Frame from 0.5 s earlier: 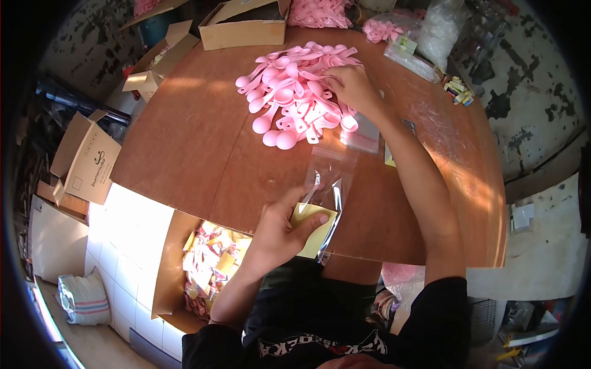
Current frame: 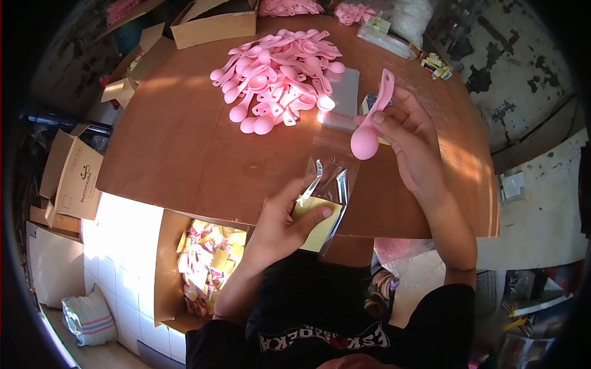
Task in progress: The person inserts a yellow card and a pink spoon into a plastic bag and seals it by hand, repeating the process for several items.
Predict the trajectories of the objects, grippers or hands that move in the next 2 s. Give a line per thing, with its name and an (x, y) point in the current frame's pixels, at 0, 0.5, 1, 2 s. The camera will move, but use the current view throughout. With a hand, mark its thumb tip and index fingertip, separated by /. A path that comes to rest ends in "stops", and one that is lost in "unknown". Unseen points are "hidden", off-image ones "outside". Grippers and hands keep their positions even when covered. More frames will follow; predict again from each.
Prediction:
pink plastic spoon: (373, 120) (380, 155) (390, 161) (365, 167)
clear plastic bag with yellow card: (326, 196) (343, 203) (356, 208) (347, 193)
left hand: (326, 210)/(319, 178) (343, 208)/(345, 204) (355, 212)/(359, 206) (343, 166)/(354, 161)
right hand: (374, 114)/(378, 84) (378, 155)/(401, 104) (396, 155)/(414, 120) (366, 170)/(385, 131)

